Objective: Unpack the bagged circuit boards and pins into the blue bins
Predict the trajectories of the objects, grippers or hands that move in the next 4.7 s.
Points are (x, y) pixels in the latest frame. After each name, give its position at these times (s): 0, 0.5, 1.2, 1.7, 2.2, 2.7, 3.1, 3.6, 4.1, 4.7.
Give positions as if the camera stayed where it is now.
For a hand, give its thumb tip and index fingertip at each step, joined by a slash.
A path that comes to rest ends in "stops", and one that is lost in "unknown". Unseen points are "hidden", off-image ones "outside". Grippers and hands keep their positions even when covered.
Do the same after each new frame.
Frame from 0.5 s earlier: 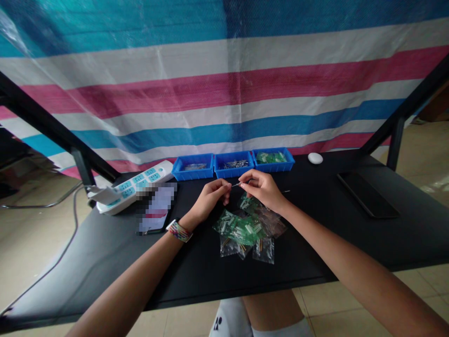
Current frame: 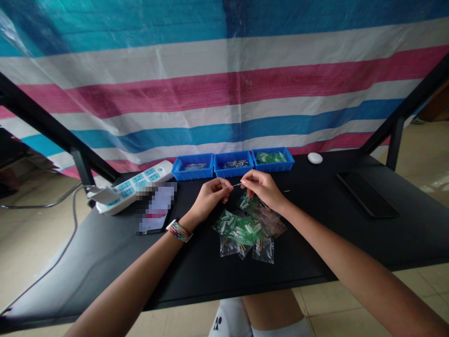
thin metal pin: (237, 184) (256, 157) hidden hidden hidden hidden hidden hidden hidden hidden
thin metal pin: hidden hidden hidden (262, 197) (253, 193) (242, 187) (234, 187) stops
right hand: (241, 181)/(243, 183) (261, 159)/(262, 161) (258, 195)/(255, 195) (261, 192)/(258, 193) (263, 195)/(259, 194) (246, 182)/(248, 182) (238, 186)/(241, 185) (243, 179)/(243, 184) (239, 184)/(243, 185) (239, 185)/(242, 185)

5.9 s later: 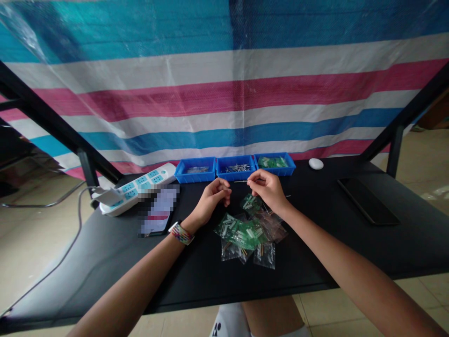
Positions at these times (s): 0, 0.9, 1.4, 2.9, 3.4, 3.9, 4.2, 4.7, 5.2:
thin metal pin: (287, 197) (283, 197) (242, 194) (239, 188) (239, 190) (242, 190) (242, 191) (250, 167) hidden
left hand: (233, 191)/(228, 188) (233, 192)/(231, 190) (233, 189)/(235, 195) (230, 187)/(231, 195) (234, 189)/(231, 198) (237, 194)/(231, 196) stops
right hand: (247, 181)/(250, 182) (290, 198)/(288, 196) (249, 195)/(249, 194) (244, 188)/(246, 189) (243, 190)/(245, 189) (247, 184)/(249, 187) (245, 190)/(248, 189) (254, 170)/(253, 171) (266, 207)/(268, 207)

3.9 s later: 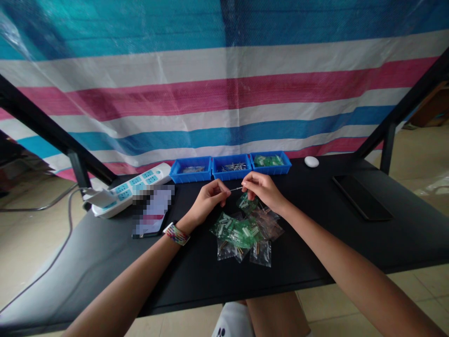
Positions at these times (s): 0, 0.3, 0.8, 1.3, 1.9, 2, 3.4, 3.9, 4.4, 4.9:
thin metal pin: (236, 189) (236, 190) (244, 166) hidden hidden hidden hidden hidden hidden hidden
right hand: (242, 183)/(244, 186) (241, 188)/(243, 188) (250, 169)/(248, 169) (262, 206)/(264, 206) (261, 197)/(261, 197) (262, 198)/(261, 198) (238, 186)/(242, 189) (236, 189)/(242, 193) (237, 193)/(240, 191) (240, 183)/(245, 192)

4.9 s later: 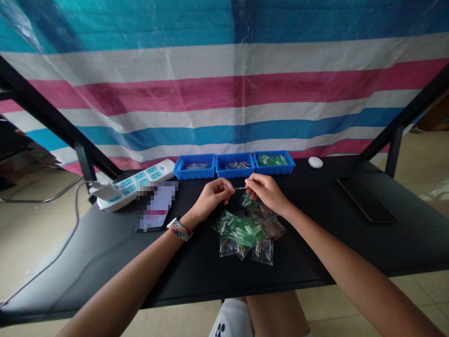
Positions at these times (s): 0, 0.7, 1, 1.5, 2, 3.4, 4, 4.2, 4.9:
thin metal pin: (240, 188) (249, 168) (252, 157) hidden hidden hidden hidden hidden hidden
small bag of green circuit boards: (250, 202) (250, 202) (250, 202) (246, 201) (235, 186) (235, 183) (256, 165) (268, 160) (268, 160)
left hand: (236, 191)/(231, 192) (237, 192)/(235, 190) (240, 207)/(253, 197) (237, 203)/(243, 197) (232, 186)/(224, 182) (233, 185)/(229, 188) (230, 184)/(230, 190) stops
right hand: (244, 181)/(248, 190) (254, 170)/(258, 172) (257, 161)/(258, 161) (249, 181)/(245, 180) (240, 191)/(240, 185) (242, 182)/(241, 171) (258, 166)/(258, 169) (280, 157)/(275, 151) (269, 168)/(269, 163)

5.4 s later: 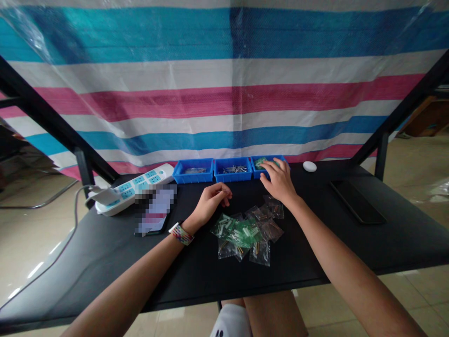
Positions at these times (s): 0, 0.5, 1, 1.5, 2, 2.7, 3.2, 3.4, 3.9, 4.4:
small clear plastic bag: (269, 200) (269, 201) (267, 198) (239, 198) (232, 191) (234, 189) (234, 193) (234, 189) (234, 190) (230, 191)
left hand: (231, 191)/(230, 197) (231, 193)/(230, 198) (231, 194)/(230, 199) (240, 199)/(236, 200) (239, 197)/(234, 197) (228, 185)/(228, 207) (234, 191)/(233, 198) (232, 189)/(232, 196) (225, 183)/(226, 204) (228, 187)/(230, 199)
right hand: (263, 173)/(259, 165) (271, 201)/(270, 197) (266, 197)/(263, 192) (239, 196)/(238, 184) (237, 195)/(238, 192) (240, 193)/(242, 192) (244, 190)/(237, 194) (241, 188)/(239, 177) (239, 188)/(241, 188) (238, 193)/(234, 193)

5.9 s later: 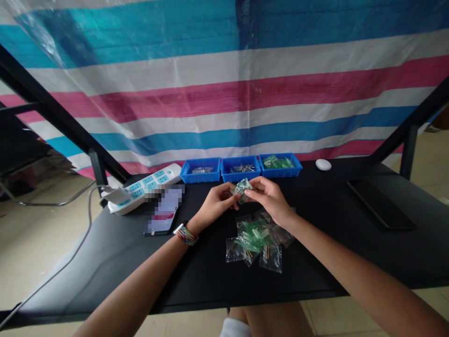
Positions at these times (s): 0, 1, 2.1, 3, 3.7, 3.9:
bag of green circuit boards: (242, 190) (244, 190) (241, 190) (264, 168) (272, 164) (272, 164)
left hand: (244, 196)/(238, 197) (239, 190)/(241, 203) (233, 184)/(238, 201) (243, 199)/(244, 201) (245, 213)/(248, 211) (245, 215)/(245, 215)
right hand: (244, 192)/(248, 188) (249, 193)/(244, 192) (249, 192)/(242, 193) (265, 169)/(266, 168) (276, 172)/(277, 166) (277, 172)/(277, 166)

